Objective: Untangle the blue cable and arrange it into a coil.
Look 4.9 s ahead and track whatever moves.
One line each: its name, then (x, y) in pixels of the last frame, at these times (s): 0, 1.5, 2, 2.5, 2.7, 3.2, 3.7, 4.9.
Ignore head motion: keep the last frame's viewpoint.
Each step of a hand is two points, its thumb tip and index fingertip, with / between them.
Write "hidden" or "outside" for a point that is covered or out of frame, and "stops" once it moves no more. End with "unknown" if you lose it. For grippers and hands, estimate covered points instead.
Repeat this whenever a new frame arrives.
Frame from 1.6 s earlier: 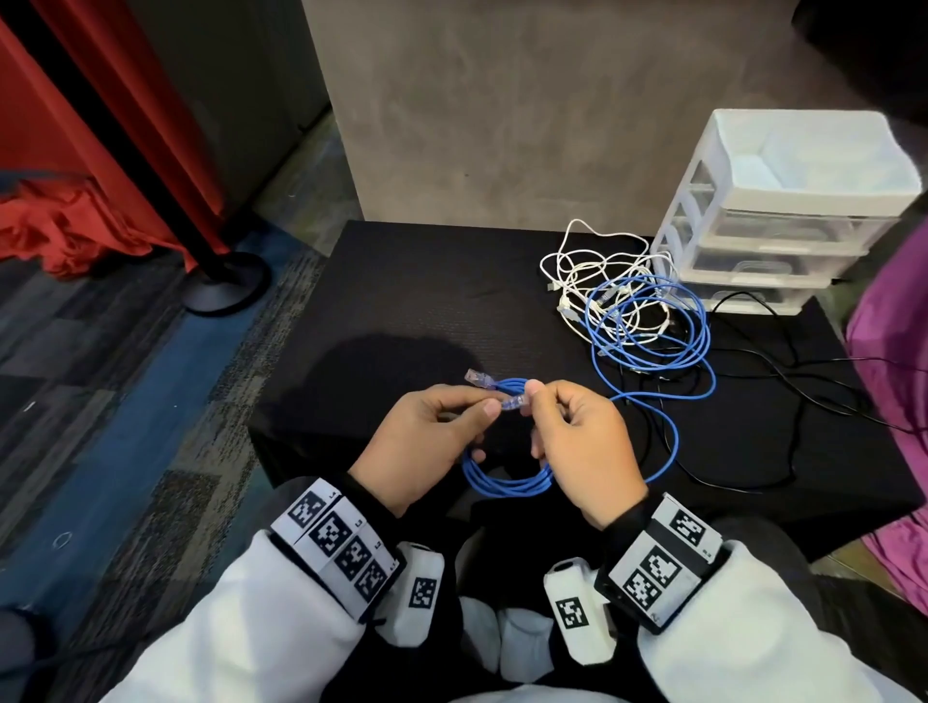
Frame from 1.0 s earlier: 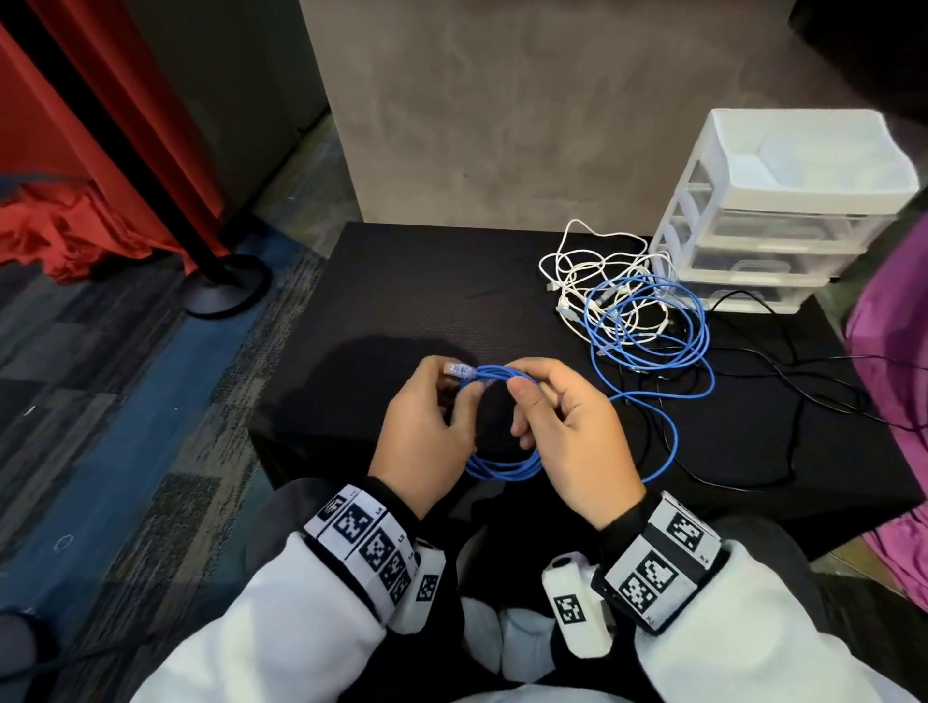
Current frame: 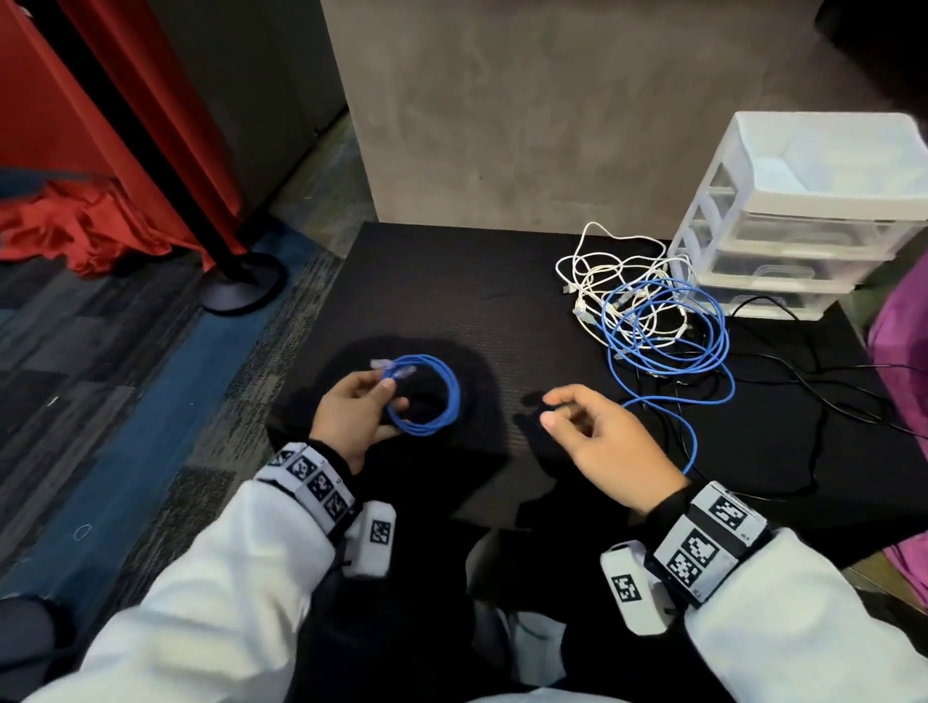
blue ethernet cable: (422, 394) (542, 425) (516, 406) (362, 371) (343, 367) (351, 368) stops
blue ethernet cable: (667, 365) (667, 365) (667, 365) (667, 365) (667, 365) (657, 386) (621, 367) (557, 394)
left hand: (390, 383)/(392, 379) (512, 382)/(523, 386) (483, 381)/(492, 364) (329, 369)/(335, 364) (318, 369)/(316, 366) (462, 383)/(468, 374) (496, 347)/(497, 353) (473, 376)/(488, 389)
right hand: (546, 417)/(544, 406) (537, 382)/(525, 370) (542, 389)/(530, 348) (581, 407)/(579, 398) (626, 418)/(628, 407) (671, 417)/(673, 417) (658, 374)/(681, 390) (520, 470)/(516, 482)

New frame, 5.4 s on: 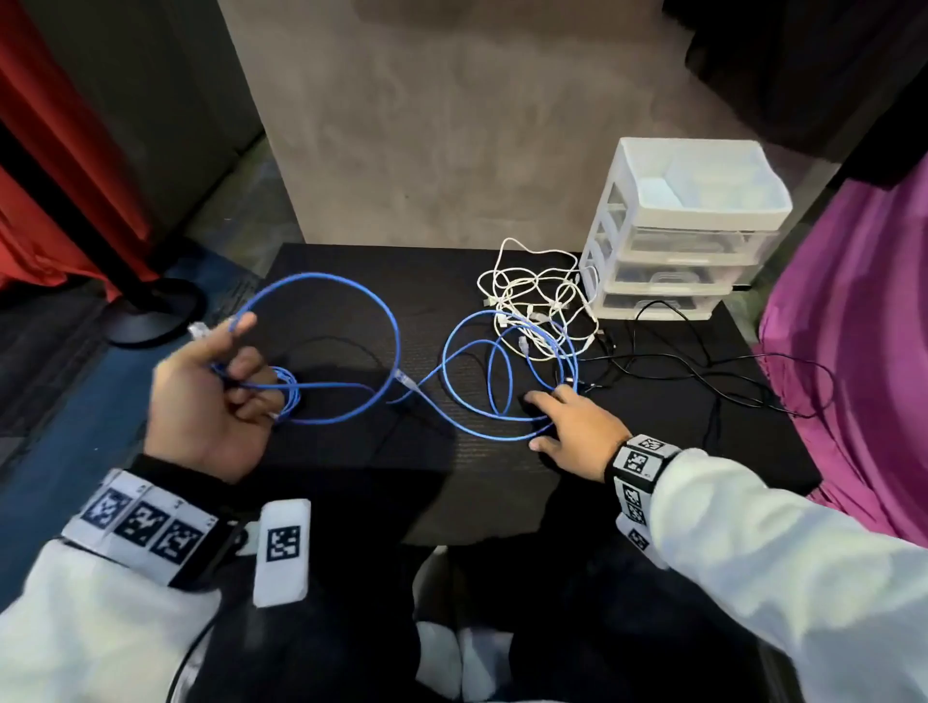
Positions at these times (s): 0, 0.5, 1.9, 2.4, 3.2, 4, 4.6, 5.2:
blue ethernet cable: (370, 370) (247, 343) (448, 369) (434, 380) (421, 412) (433, 408) (421, 428) (433, 416)
blue ethernet cable: (519, 362) (601, 297) (577, 297) stops
left hand: (239, 331)/(245, 325) (41, 334)/(47, 350) (341, 349)/(383, 346) (357, 367)/(378, 354) (430, 386)/(446, 384) (407, 359)/(407, 363) (433, 367)/(437, 364) (368, 371)/(391, 376)
right hand: (532, 444)/(527, 407) (653, 293)/(639, 308) (571, 320)/(566, 311) (541, 349)/(517, 353) (504, 362)/(481, 368) (521, 352)/(509, 372) (484, 416)/(479, 422) (596, 347)/(584, 359)

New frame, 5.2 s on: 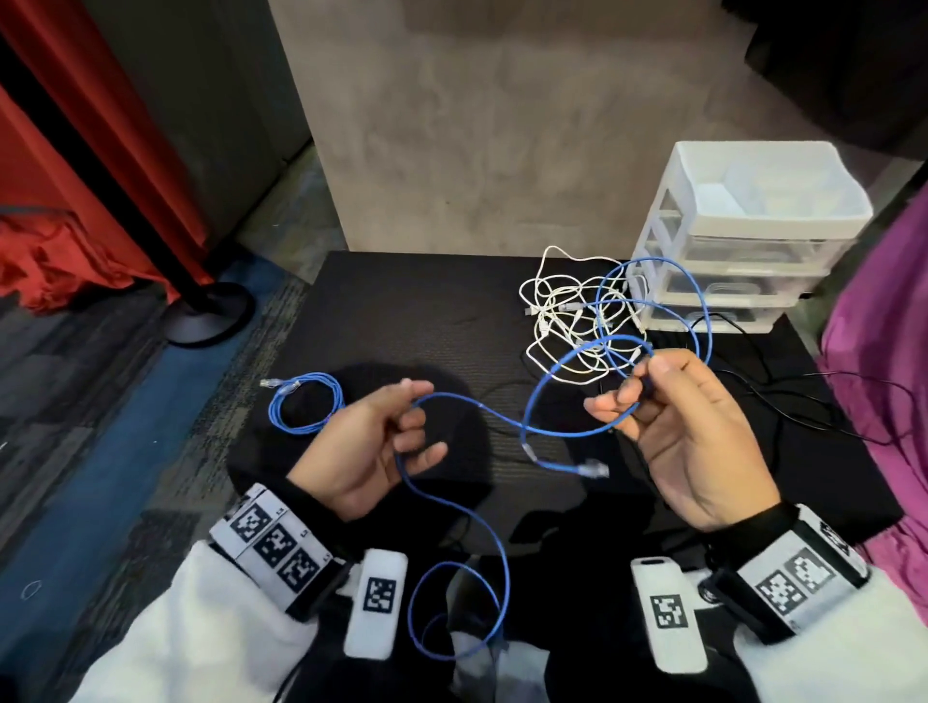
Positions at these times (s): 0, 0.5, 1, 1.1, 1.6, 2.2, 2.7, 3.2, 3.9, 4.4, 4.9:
blue ethernet cable: (493, 442) (545, 461) (505, 502) (493, 497) (546, 509) (516, 501) (503, 484) (513, 481) (534, 493) (454, 438) (454, 429)
left hand: (416, 383)/(438, 389) (495, 468)/(527, 471) (466, 409)/(495, 438) (478, 417)/(492, 456) (512, 471)/(521, 518) (486, 457)/(479, 509) (456, 404)/(470, 418) (475, 407)/(489, 435) (488, 401)/(504, 432) (363, 342)/(367, 359) (381, 350)/(386, 366)
right hand: (656, 367)/(643, 379) (632, 347)/(626, 352) (531, 489)/(535, 500) (562, 436)/(558, 413) (552, 443)/(532, 398) (532, 440)/(531, 381) (536, 418)/(532, 418) (538, 410)/(530, 393) (540, 390)/(522, 378) (517, 467)/(505, 486) (490, 478)/(492, 381)

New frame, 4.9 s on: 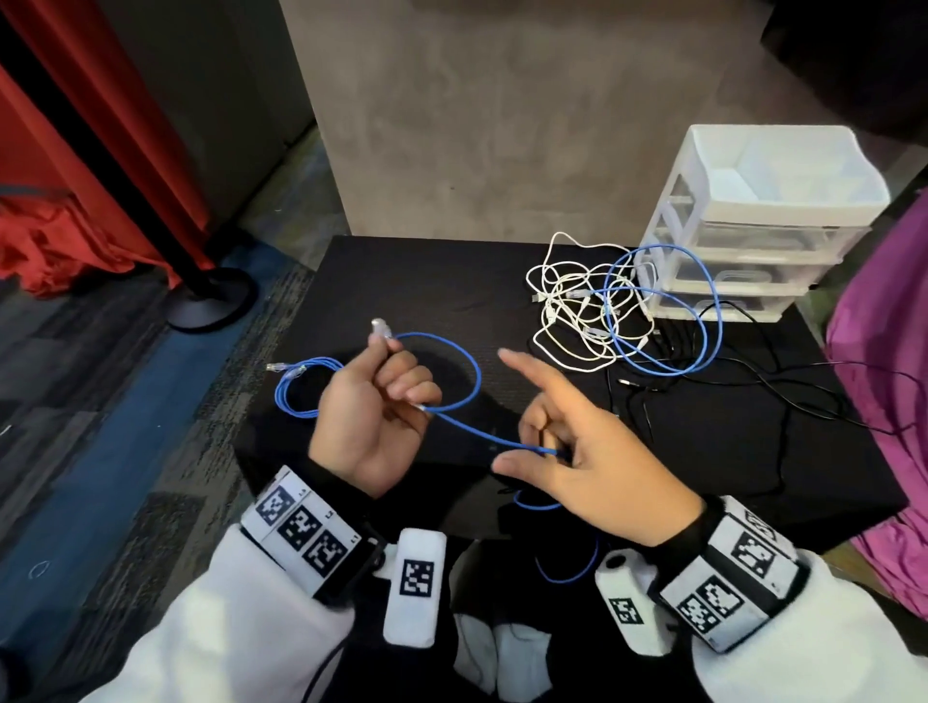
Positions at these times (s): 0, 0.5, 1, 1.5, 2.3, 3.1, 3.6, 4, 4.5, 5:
blue ethernet cable: (464, 413) (516, 457) (500, 414) (509, 399) (517, 445) (541, 464) (511, 435) (497, 433) (507, 427) (505, 437)
left hand: (390, 333)/(396, 349) (456, 365)/(482, 407) (413, 340)/(430, 360) (454, 390)/(465, 395) (470, 382)/(495, 396) (508, 394)/(510, 429) (456, 361)/(470, 394) (449, 376)/(470, 401) (462, 385)/(473, 376) (473, 375)/(486, 415)
right hand: (500, 461)/(503, 365) (553, 378)/(545, 407) (552, 421)/(544, 441) (563, 400)/(543, 410) (554, 394)/(538, 415) (580, 361)/(572, 373) (538, 434)/(525, 452) (525, 427)/(510, 429) (546, 421)/(526, 427) (543, 399)/(521, 415)

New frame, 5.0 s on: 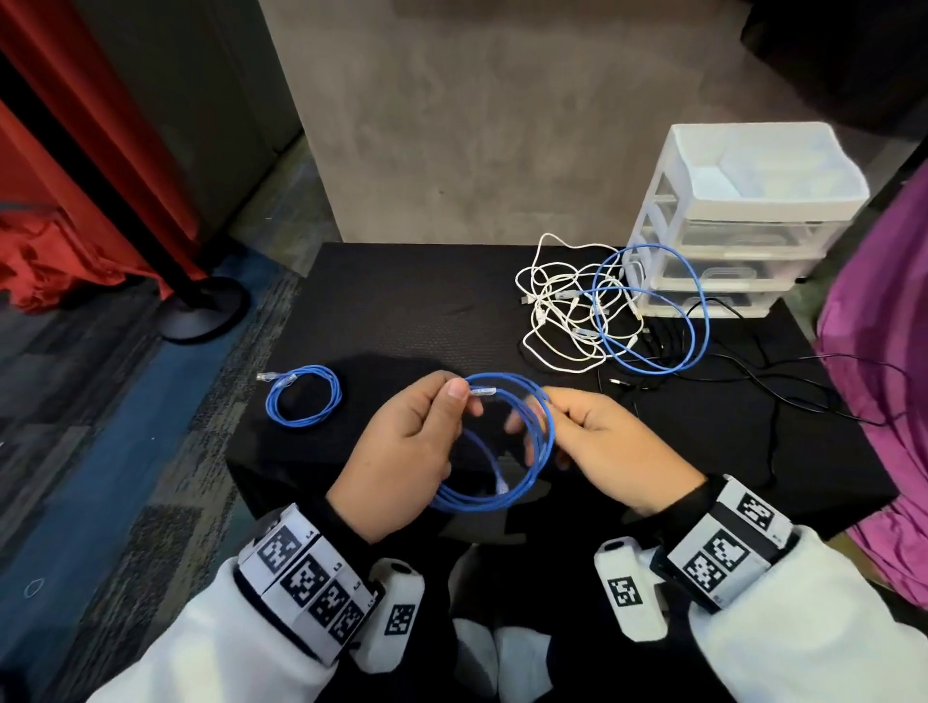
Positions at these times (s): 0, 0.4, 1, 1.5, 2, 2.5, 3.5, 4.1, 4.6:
blue ethernet cable: (493, 441) (495, 441) (508, 435) (484, 420) (483, 405) (501, 448) (488, 427) (445, 401) (472, 401)
left hand: (458, 379)/(473, 419) (462, 390)/(463, 425) (462, 377)/(480, 410) (429, 380)/(448, 404) (433, 375)/(456, 395) (485, 391)/(500, 361) (448, 378)/(462, 394) (391, 352)/(407, 361) (414, 358)/(438, 376)
right hand: (530, 401)/(509, 418) (578, 356)/(562, 386) (536, 406)/(538, 412) (547, 406)/(531, 419) (529, 406)/(503, 417) (527, 406)/(517, 419) (493, 405)/(478, 381) (537, 403)/(527, 403) (467, 425)/(504, 412)

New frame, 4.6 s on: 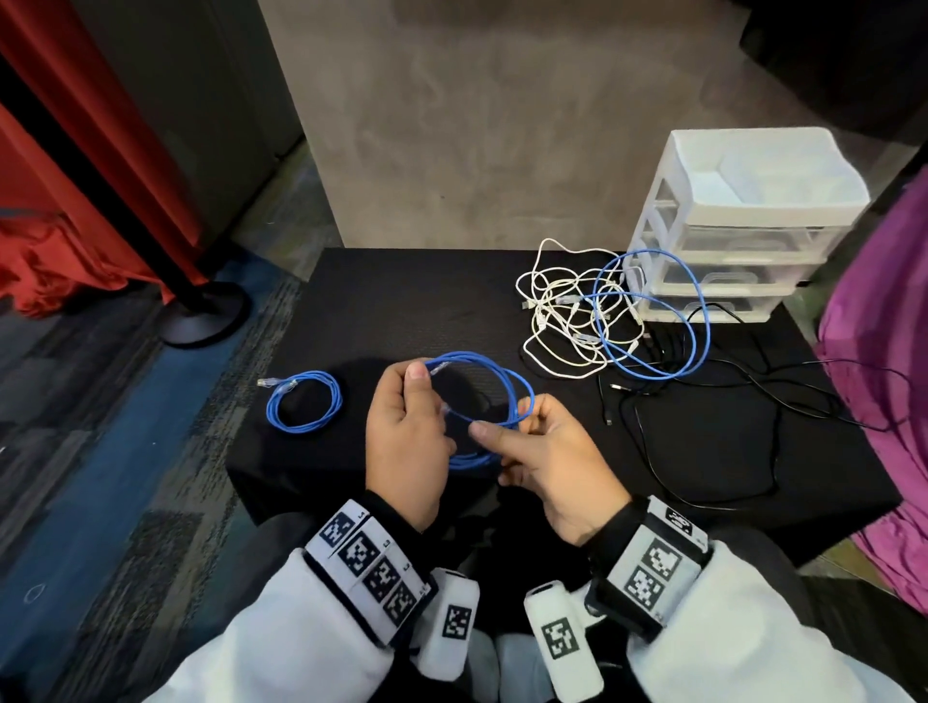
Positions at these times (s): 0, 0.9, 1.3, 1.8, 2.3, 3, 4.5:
blue ethernet cable: (473, 409) (461, 417) (475, 409) (411, 402) (325, 375) stops
blue ethernet cable: (651, 315) (651, 315) (651, 315) (651, 315) (651, 315) (644, 312) (504, 340)
left hand: (414, 365)/(438, 383) (410, 387)/(432, 396) (423, 398)/(446, 399) (374, 403)/(386, 407) (293, 390)/(296, 388) (427, 422)/(442, 424) (396, 396)/(391, 411)
right hand: (468, 432)/(505, 418) (487, 419)/(479, 427) (509, 410)/(497, 399) (517, 417)/(509, 403) (649, 335)/(637, 337) (680, 322)/(676, 324) (646, 331)/(611, 350)

